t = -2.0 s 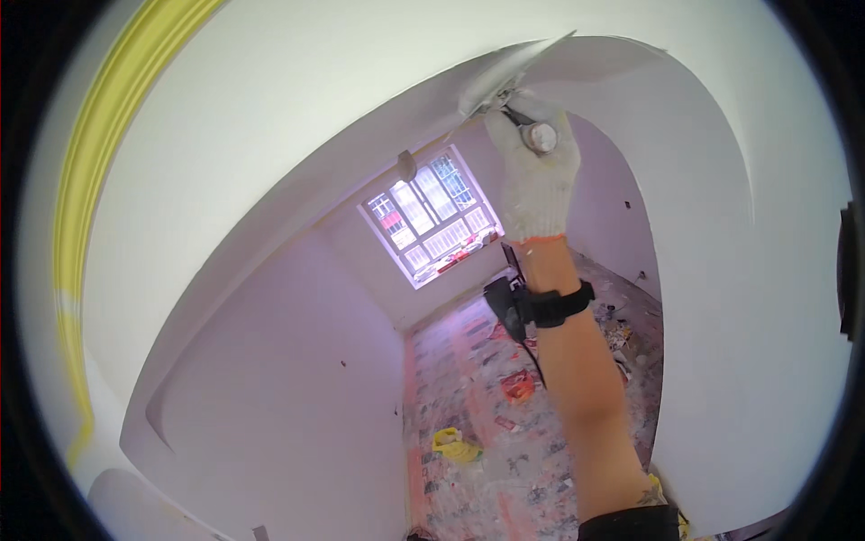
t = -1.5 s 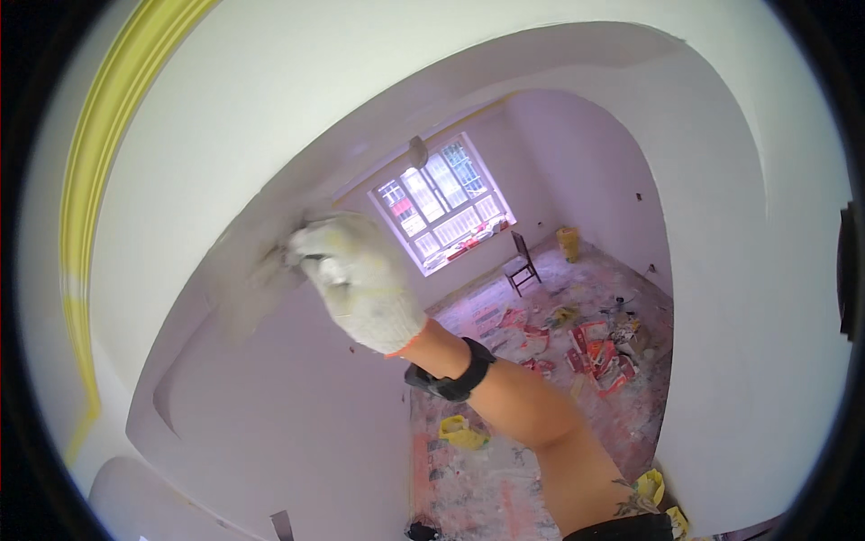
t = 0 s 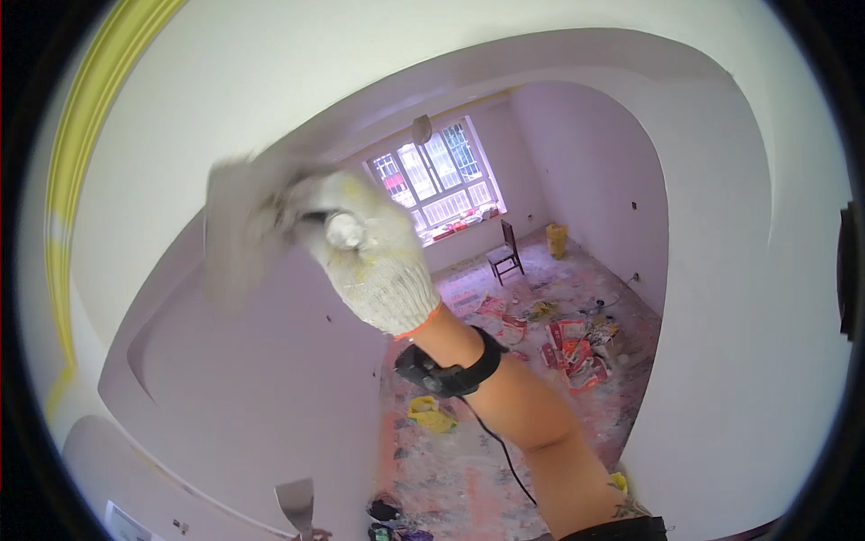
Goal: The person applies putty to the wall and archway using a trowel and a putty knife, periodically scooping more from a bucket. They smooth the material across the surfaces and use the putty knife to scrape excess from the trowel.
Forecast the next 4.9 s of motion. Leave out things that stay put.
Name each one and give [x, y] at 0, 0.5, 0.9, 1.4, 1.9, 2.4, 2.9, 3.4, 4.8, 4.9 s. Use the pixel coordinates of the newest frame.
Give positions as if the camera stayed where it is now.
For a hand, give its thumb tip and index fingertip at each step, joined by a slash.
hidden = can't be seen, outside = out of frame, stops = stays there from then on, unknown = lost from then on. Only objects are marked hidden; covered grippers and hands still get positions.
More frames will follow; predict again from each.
rectangular steel trowel: [250, 223] [362, 442] [630, 150] [644, 71] [345, 105] [409, 359] [517, 452] [656, 357] [706, 253] [689, 196]
wide putty knife: [297, 506] [351, 474] [329, 428] [328, 444] [327, 471] [354, 457] [475, 442] [573, 428] [581, 433] [574, 439]
left hand: [323, 537]/[326, 536] [377, 516]/[365, 514] [357, 477]/[350, 480] [363, 490]/[353, 500] [374, 509]/[364, 519] [390, 491]/[383, 494] [426, 453]/[438, 428] [551, 469]/[545, 461] [568, 457]/[571, 448] [558, 470]/[561, 459]
right hand: [319, 217]/[320, 202] [388, 442]/[376, 434] [605, 178]/[607, 171] [623, 93]/[634, 83] [357, 131]/[372, 109] [416, 347]/[398, 345] [539, 414]/[515, 408] [653, 348]/[638, 335] [721, 215]/[723, 249] [685, 188]/[708, 194]

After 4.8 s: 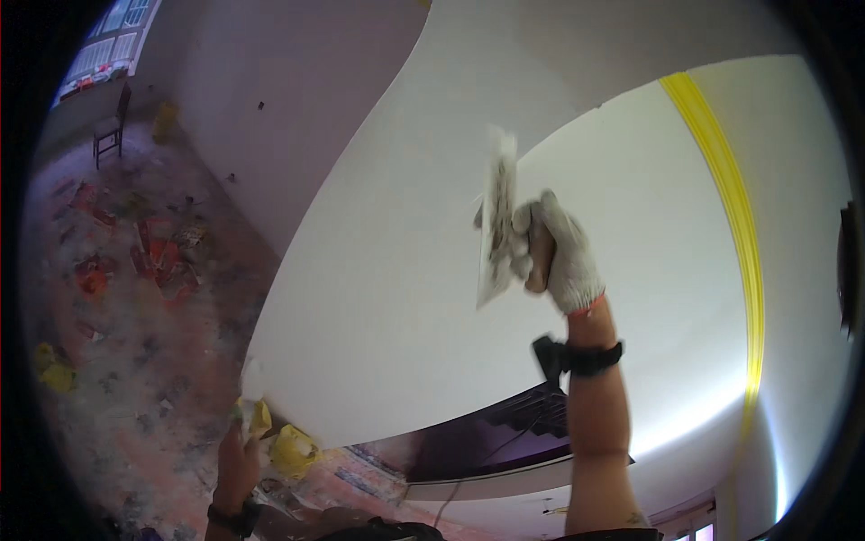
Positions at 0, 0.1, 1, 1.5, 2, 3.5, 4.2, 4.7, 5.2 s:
rectangular steel trowel: [497, 216] [502, 152] [439, 153] [471, 109] [412, 193] [515, 130] [455, 165] [562, 71] [499, 166]
wide putty knife: [251, 399] [241, 405] [219, 448] [209, 454] [213, 466] [212, 447] [206, 464] [210, 428] [250, 409]
left hand: [254, 436]/[247, 420] [248, 451]/[239, 434] [230, 493]/[211, 474] [221, 498]/[216, 490] [225, 513]/[220, 504] [223, 494]/[214, 477] [221, 506]/[201, 486] [222, 479]/[217, 468] [253, 459]/[247, 445]
right hand: [545, 195]/[523, 223] [518, 147]/[519, 163] [429, 160]/[437, 151] [469, 113]/[477, 105] [394, 205]/[400, 195] [485, 163]/[483, 152] [433, 197]/[437, 185] [518, 100]/[524, 82] [486, 217]/[491, 183]

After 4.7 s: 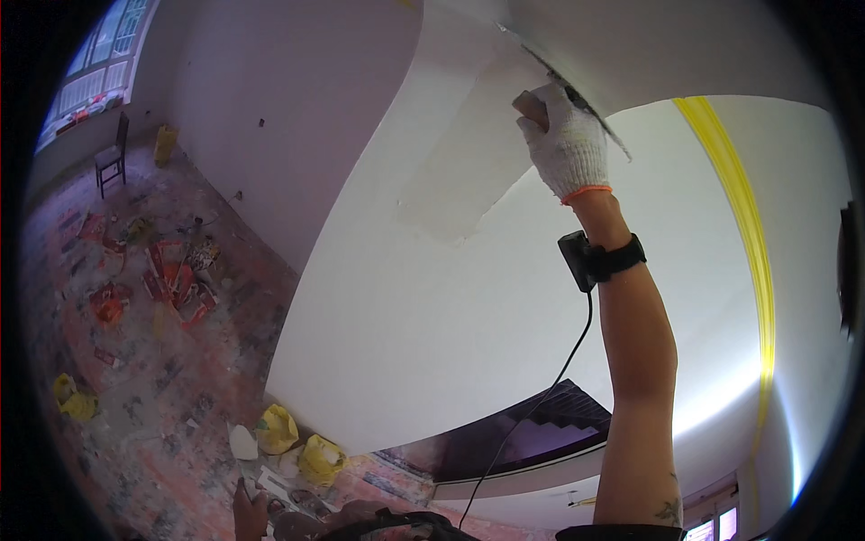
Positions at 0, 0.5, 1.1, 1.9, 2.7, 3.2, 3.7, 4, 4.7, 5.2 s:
rectangular steel trowel: [568, 91] [514, 197] [387, 363] [547, 72] [455, 155] [403, 283] [541, 81] [553, 67] [466, 152] [421, 229]
wide putty knife: [243, 448] [284, 428] [358, 406] [269, 412] [242, 437] [244, 461] [251, 429] [254, 431] [242, 455] [238, 466]
left hand: [259, 495]/[252, 485] [291, 475]/[283, 462] [365, 468]/[351, 458] [287, 467]/[279, 469] [273, 487]/[262, 489] [274, 500]/[267, 514] [277, 476]/[269, 489] [279, 475]/[269, 490] [272, 497]/[265, 507] [270, 508]/[265, 525]
right hand: [527, 122]/[531, 104] [504, 245]/[508, 215] [409, 348]/[390, 335] [492, 99]/[504, 105] [438, 167]/[444, 164] [394, 285]/[394, 276] [493, 110]/[505, 101] [503, 90]/[519, 91] [448, 163]/[461, 166] [396, 241]/[405, 243]

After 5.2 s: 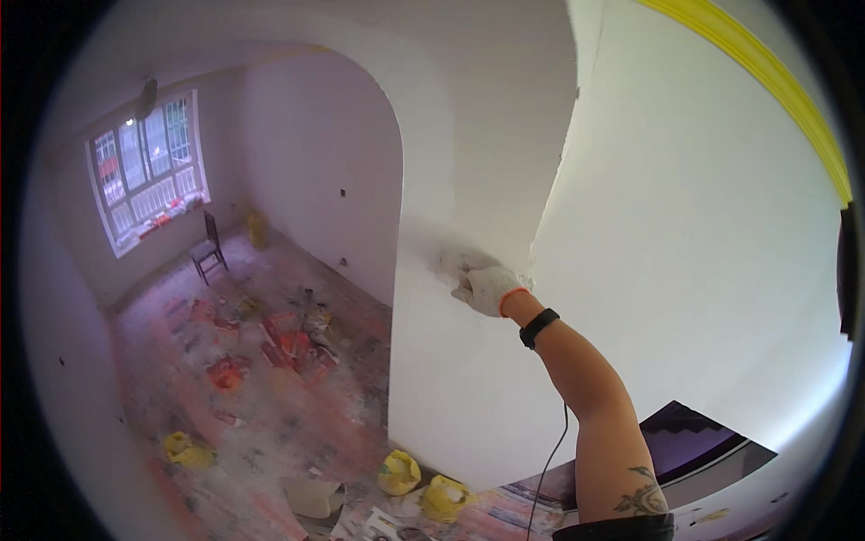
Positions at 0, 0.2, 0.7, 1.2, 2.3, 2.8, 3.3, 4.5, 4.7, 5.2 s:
rectangular steel trowel: [480, 273] [483, 324] [448, 371] [431, 437] [457, 296] [449, 359] [493, 253] [447, 441] [485, 396] [481, 273]
wide putty knife: [315, 504] [311, 505] [377, 475] [411, 433] [327, 530] outside [327, 528] [419, 455] [397, 452] [359, 493]
left hand: [339, 540]/outside outside [388, 525]/[376, 527] [384, 463]/[374, 448] outside outside outside [415, 495]/[411, 477] [400, 493]/[396, 482] [374, 527]/[365, 523]
right hand: [456, 292]/[469, 290] [462, 333]/[472, 328] [461, 372]/[447, 355] [433, 427]/[417, 432] [443, 293]/[453, 283] [439, 356]/[449, 353] [482, 251]/[498, 249] [460, 434]/[456, 427] [491, 391]/[499, 393] [469, 279]/[483, 276]

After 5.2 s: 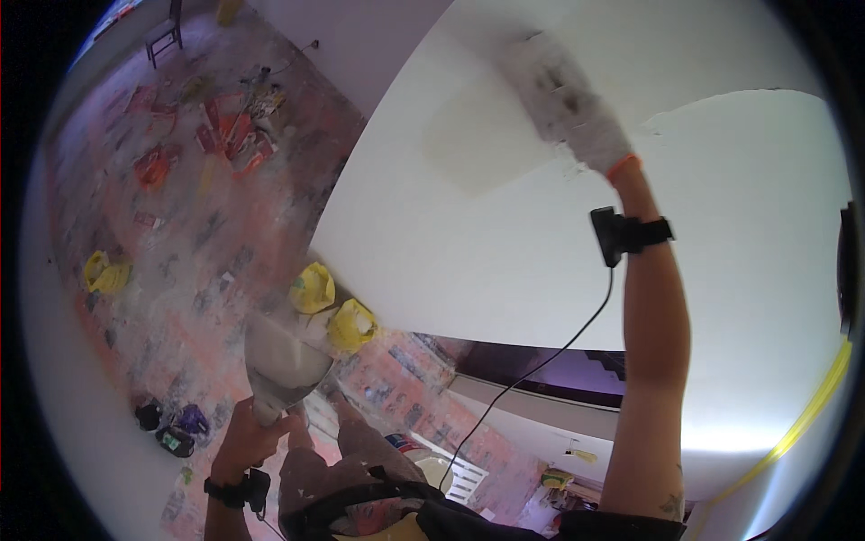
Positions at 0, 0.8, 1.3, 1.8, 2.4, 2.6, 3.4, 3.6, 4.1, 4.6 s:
rectangular steel trowel: [561, 97] [490, 235] [427, 373] [571, 383] [568, 330] [679, 208] hidden [592, 432] [410, 384] [537, 343]
wide putty knife: [281, 365] [314, 371] [437, 358] [424, 299] [536, 366] [479, 377] [333, 444] [387, 476] [447, 380] [359, 330]
left hand: [299, 421]/[287, 412] [323, 430]/[311, 426] [379, 365]/[399, 347] [382, 361]/[366, 330] [522, 447]/[496, 387] [474, 450]/[437, 432] [372, 504]/[336, 498] [415, 529]/[370, 528] [355, 440]/[349, 416] [340, 412]/[317, 374]
right hand: [545, 96]/[555, 102] [510, 255]/[510, 242] [482, 337]/[455, 330] [579, 360]/[563, 357] [581, 327]/[577, 329] [692, 216]/[676, 226] unknown

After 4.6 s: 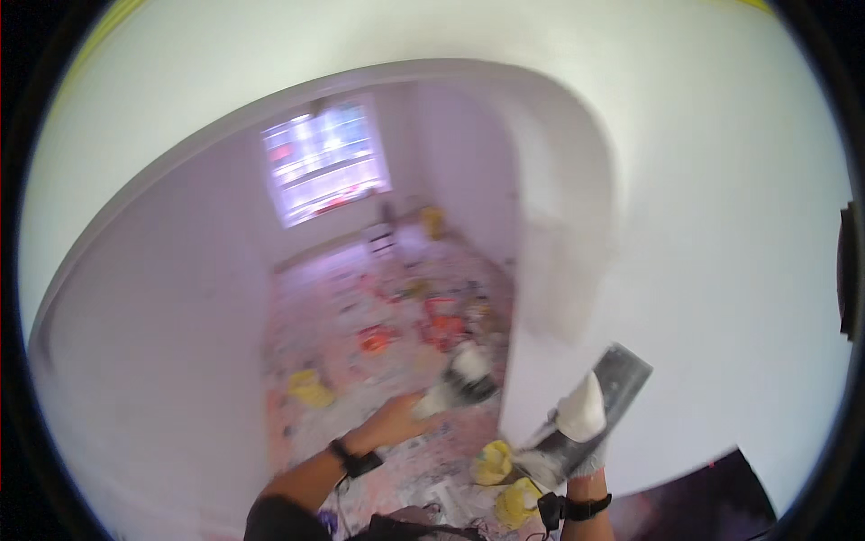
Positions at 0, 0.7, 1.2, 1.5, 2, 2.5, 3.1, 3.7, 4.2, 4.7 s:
rectangular steel trowel: [588, 415] [610, 485] outside hidden outside outside outside outside outside outside
wide putty knife: [462, 381] [590, 428] [585, 465] [603, 518] outside outside outside outside outside outside
left hand: [436, 424]/[434, 403] [552, 458]/[551, 442] [556, 444]/[569, 438] [560, 527]/[573, 514] outside outside outside outside outside outside
right hand: [592, 402]/[568, 389] [616, 480]/[607, 477] [642, 539]/[643, 513] unknown

